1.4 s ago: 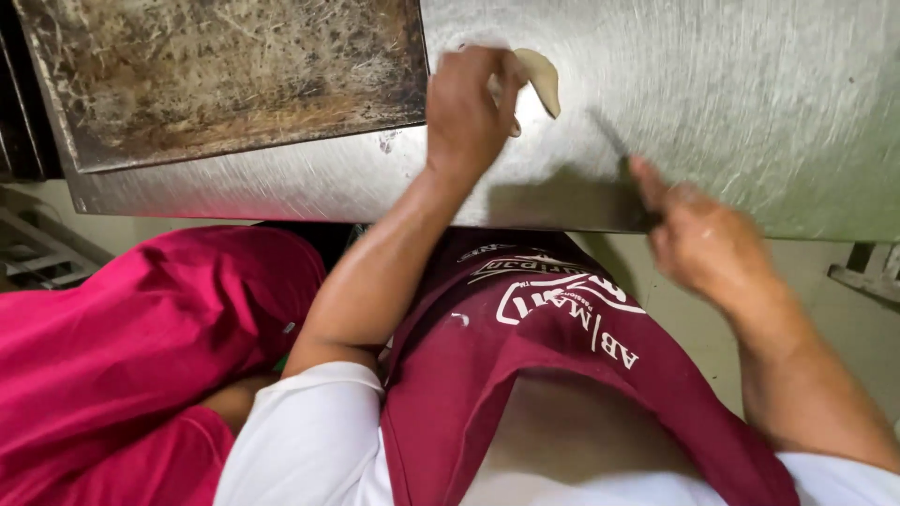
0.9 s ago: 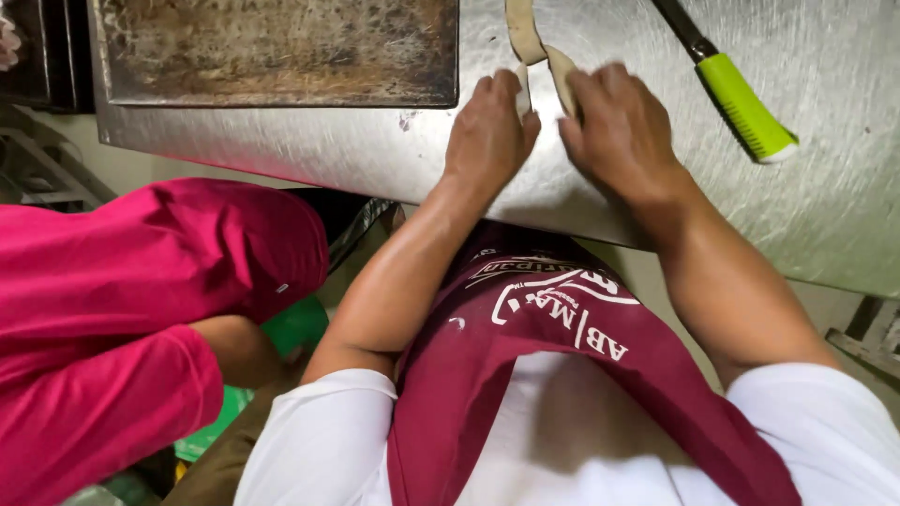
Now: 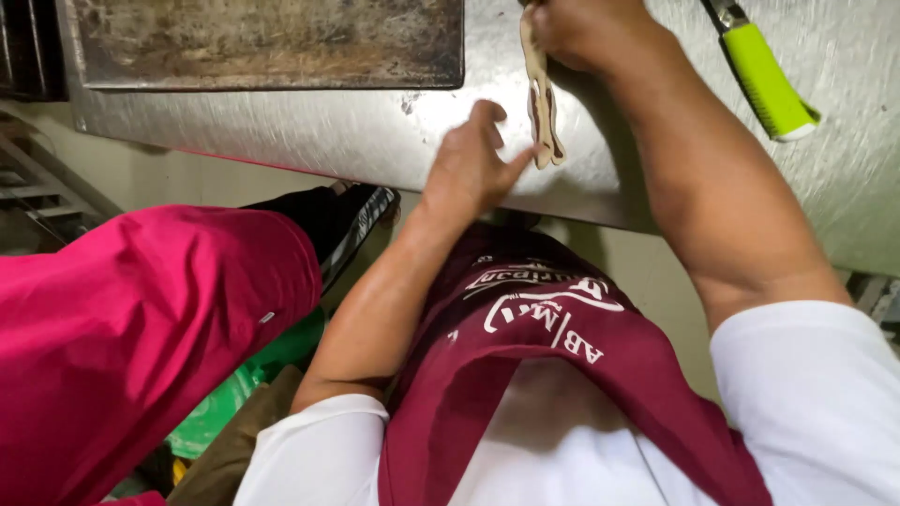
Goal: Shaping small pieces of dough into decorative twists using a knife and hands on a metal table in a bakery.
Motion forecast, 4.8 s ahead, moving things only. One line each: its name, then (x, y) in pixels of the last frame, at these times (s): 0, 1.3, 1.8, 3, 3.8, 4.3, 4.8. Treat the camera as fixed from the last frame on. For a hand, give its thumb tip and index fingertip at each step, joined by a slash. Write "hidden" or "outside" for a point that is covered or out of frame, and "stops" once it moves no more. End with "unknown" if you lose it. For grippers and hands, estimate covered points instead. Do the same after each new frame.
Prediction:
green utility knife: (748, 51) (748, 51) (748, 51) (748, 51) (748, 51) (675, 146) (596, 161)
filled dough piece: (540, 87) (503, 62) outside outside stops
filled dough piece: hidden hidden hidden outside (597, 67) stops
left hand: (539, 153)/(501, 122) (483, 49)/(475, 29) outside outside (611, 175)/(632, 102) (580, 97)/(579, 37) (574, 128)/(575, 88)
right hand: (538, 15)/(541, 26) (520, 89)/(527, 46) outside outside outside (670, 172)/(700, 72) (602, 184)/(603, 104)

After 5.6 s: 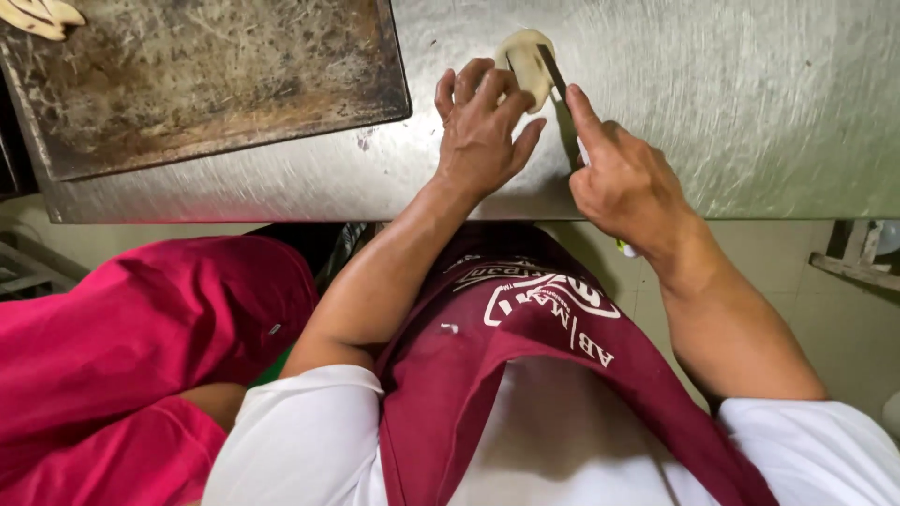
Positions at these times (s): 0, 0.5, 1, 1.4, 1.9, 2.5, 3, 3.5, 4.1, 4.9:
green utility knife: (581, 141) (557, 136) (667, 89) (751, 29) stops
filled dough piece: (525, 67) (527, 65) (521, 34) (516, 35) (521, 75) (543, 107) (347, 32) outside outside outside
left hand: (540, 120)/(528, 109) (542, 123)/(532, 98) outside/(482, 7) (486, 87)/(484, 74) (548, 140)/(501, 124) (540, 104)/(521, 74) (309, 17)/(300, 3) outside outside (261, 61)/(222, 1)
right hand: (589, 161)/(573, 94) (565, 157)/(553, 79) (671, 129)/(668, 49) (569, 62)/(561, 49) (538, 32)/(533, 17) (572, 119)/(569, 104) (378, 38)/(372, 8) (149, 10)/outside outside unknown

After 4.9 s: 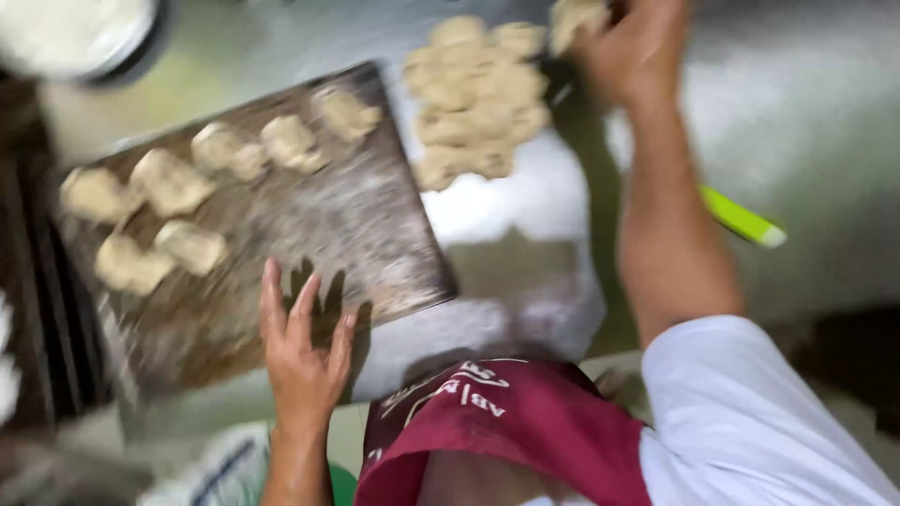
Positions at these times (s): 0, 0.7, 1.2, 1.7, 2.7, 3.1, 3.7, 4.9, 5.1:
green utility knife: (728, 212) (728, 212) (728, 212) (708, 233) (539, 353) (521, 343) (533, 349) (667, 272) (667, 272)
filled dough piece: hidden (539, 265) (553, 269) (562, 267) (532, 280) (531, 277) (528, 274) (530, 239) (529, 251)
left hand: (348, 313)/(318, 278) (553, 323)/(559, 288) (581, 345)/(570, 285) (555, 282)/(554, 241) (496, 311)/(510, 278) (505, 327)/(517, 279) (524, 321)/(529, 286) (524, 292)/(495, 269) (519, 292)/(500, 268)

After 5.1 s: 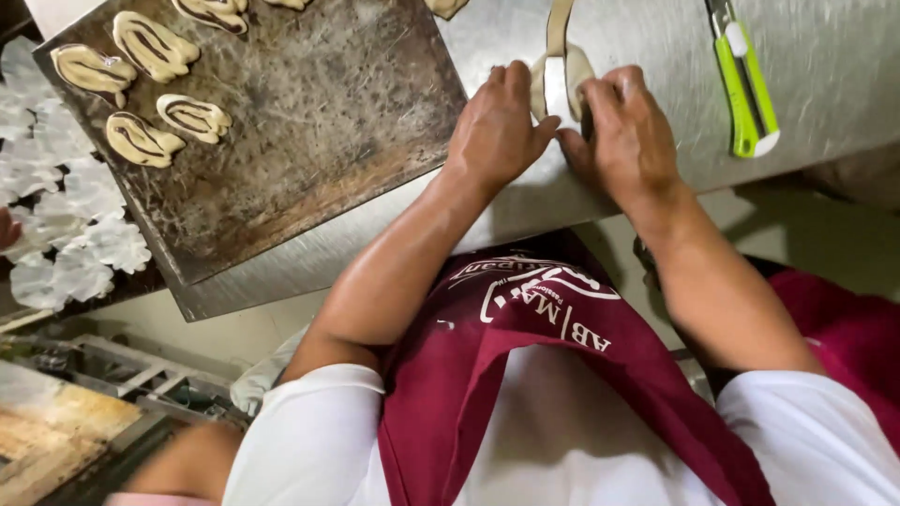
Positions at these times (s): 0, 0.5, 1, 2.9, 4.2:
filled dough piece: (558, 59) (553, 86) (556, 78) (250, 89) (250, 89)
left hand: (549, 120)/(524, 92) (539, 151)/(536, 133) (547, 94)/(521, 63) (307, 123)/(244, 41) (586, 209)/(585, 153)
right hand: (571, 131)/(585, 97) (561, 152)/(559, 143) unknown

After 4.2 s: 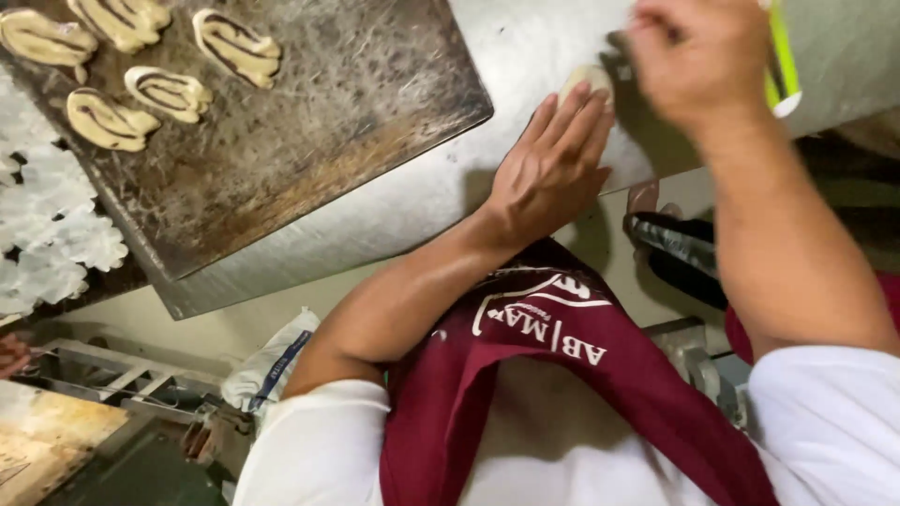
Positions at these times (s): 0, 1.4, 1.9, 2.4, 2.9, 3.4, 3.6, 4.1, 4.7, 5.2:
green utility knife: (778, 49) (655, 256) (605, 230) (578, 175) (607, 185) (739, 66) (787, 8) stops
filled dough piece: (588, 89) (588, 106) (588, 106) (588, 105) (591, 102) (596, 48) (591, 52) (585, 84) (593, 95) (553, 121)
left hand: (608, 173)/(610, 110) (526, 168)/(512, 112) (542, 163)/(558, 98) (556, 163)/(568, 104) (588, 154)/(588, 113) outside (580, 123)/(559, 78) (572, 154)/(565, 139) (587, 101)/(575, 43) (540, 102)/(531, 76)
right hand: (599, 30)/(608, 23) (663, 201)/(654, 189) (598, 237)/(631, 171) (588, 205)/(598, 131) (604, 210)/(624, 143) (711, 95)/(718, 14) (638, 115)/(647, 85) (589, 162)/(578, 158) (644, 111)/(645, 96) (577, 151)/(585, 119)

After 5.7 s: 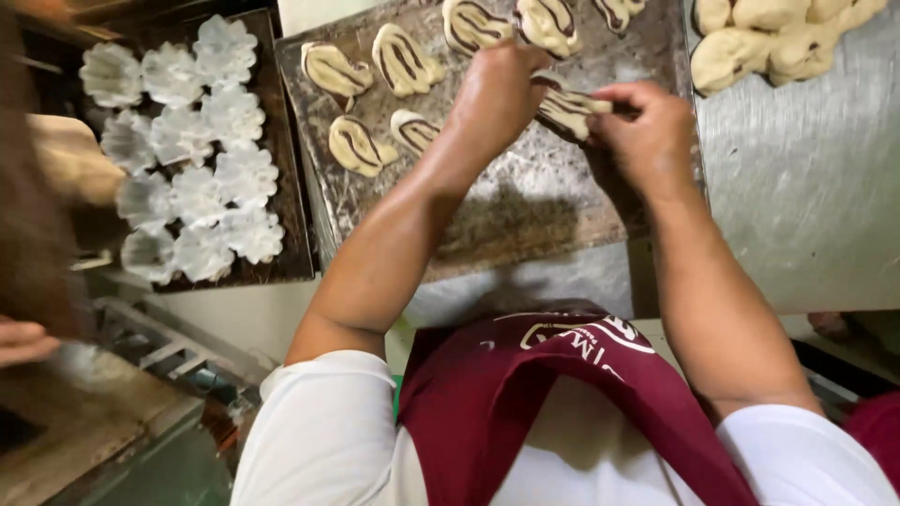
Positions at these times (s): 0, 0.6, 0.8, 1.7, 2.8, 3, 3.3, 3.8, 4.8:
green utility knife: outside outside outside outside outside outside (848, 351) outside (826, 263)
filled dough piece: (567, 110) (545, 86) stops
filled dough piece: hidden hidden hidden (792, 197) (830, 234) (835, 228) (832, 222) (832, 222) (831, 210)
left hand: (543, 87)/(550, 62) (617, 171)/(634, 68) (638, 193)/(622, 117) (778, 275)/(813, 223) (880, 298)/(852, 200) (863, 298)/(867, 194) (753, 298)/(776, 229) (806, 262)/(823, 198) (812, 270)/(807, 229)
right hand: (590, 118)/(594, 93) outside outside (852, 188)/(827, 178) outside outside (829, 351)/(874, 294) (878, 319)/outside (839, 297)/(835, 225)

